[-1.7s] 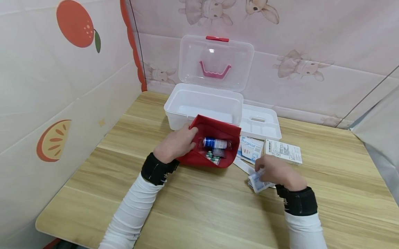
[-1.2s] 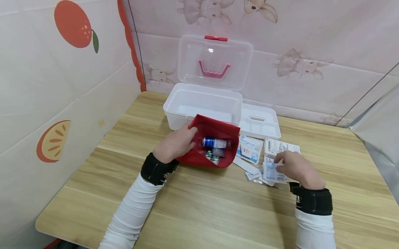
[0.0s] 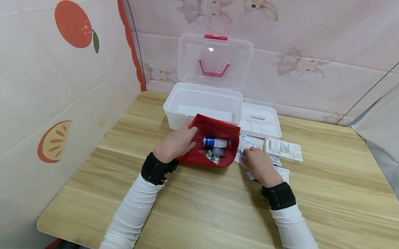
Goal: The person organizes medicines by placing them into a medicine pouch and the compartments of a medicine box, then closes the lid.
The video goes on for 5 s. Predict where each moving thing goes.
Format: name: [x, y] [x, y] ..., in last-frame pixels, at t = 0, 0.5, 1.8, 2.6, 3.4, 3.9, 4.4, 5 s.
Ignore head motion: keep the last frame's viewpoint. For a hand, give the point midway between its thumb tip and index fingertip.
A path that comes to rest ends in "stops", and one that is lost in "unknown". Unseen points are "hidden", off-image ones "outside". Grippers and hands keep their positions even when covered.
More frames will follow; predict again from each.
left hand: [194, 138] [194, 139] [194, 139] [194, 139] [195, 149] [189, 149] [191, 145] [191, 145]
right hand: [239, 157] [243, 150] [239, 145] [213, 161] [216, 161] [238, 148] [242, 165] [241, 164]

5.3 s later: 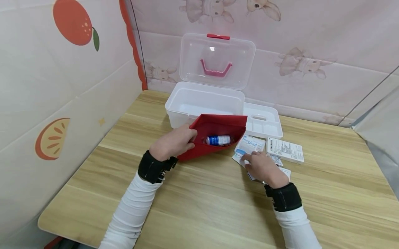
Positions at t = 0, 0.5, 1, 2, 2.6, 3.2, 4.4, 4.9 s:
large blue and white dressing packet: [250, 147] [251, 149] [251, 144] [257, 137] [255, 130] [235, 131] [219, 134] [216, 131]
right hand: [240, 164] [241, 167] [247, 157] [268, 132] [271, 127] [247, 132] [223, 133] [220, 131]

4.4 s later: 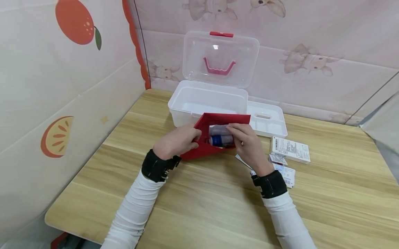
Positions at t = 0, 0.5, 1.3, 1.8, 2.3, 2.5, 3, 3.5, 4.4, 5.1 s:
pale blue wrapped bandage strip: [249, 154] [249, 154] [249, 154] [249, 154] [249, 154] [249, 154] [244, 151] [243, 150] [248, 119] [236, 121]
right hand: [226, 132] [222, 130] [222, 131] [223, 131] [225, 130] [236, 131] [244, 154] [244, 152] [254, 125] [243, 129]

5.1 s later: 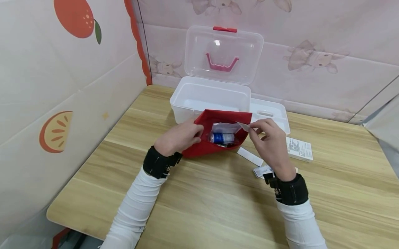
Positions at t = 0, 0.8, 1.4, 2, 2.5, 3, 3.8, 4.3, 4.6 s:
white wrapped bandage strip: [250, 157] [250, 157] [250, 157] [250, 157] [247, 155] [246, 155] [254, 135] [230, 139] [229, 139]
right hand: [246, 128] [239, 134] [263, 126] [247, 150] [246, 158] [247, 155] [254, 138] [233, 141] [231, 142]

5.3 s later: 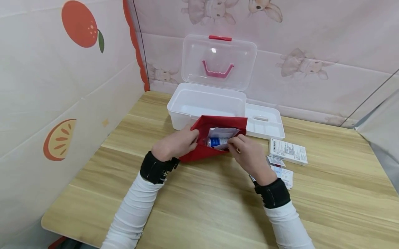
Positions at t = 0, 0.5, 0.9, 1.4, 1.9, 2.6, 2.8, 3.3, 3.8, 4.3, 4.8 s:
small blue and white wipe sachet: [256, 175] [256, 175] [256, 175] [256, 175] [255, 175] [253, 163] [252, 154] [256, 137] [242, 133] [229, 134] [224, 141]
right hand: [225, 146] [225, 145] [226, 145] [255, 148] [252, 175] [246, 166] [247, 156] [252, 136] [242, 133] [229, 137] [223, 141]

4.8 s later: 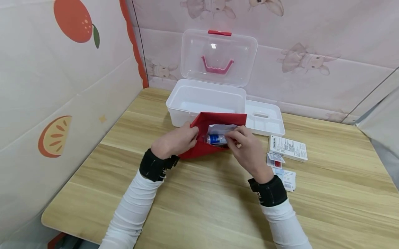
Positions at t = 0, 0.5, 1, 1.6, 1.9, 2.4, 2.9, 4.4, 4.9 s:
small red and white wipe sachet: [266, 176] [266, 176] [266, 176] [264, 173] [266, 172] [263, 161] [261, 150] [227, 141] [227, 141]
right hand: [223, 138] [229, 137] [253, 157] [259, 175] [263, 174] [261, 160] [262, 146] [233, 149] [249, 143]

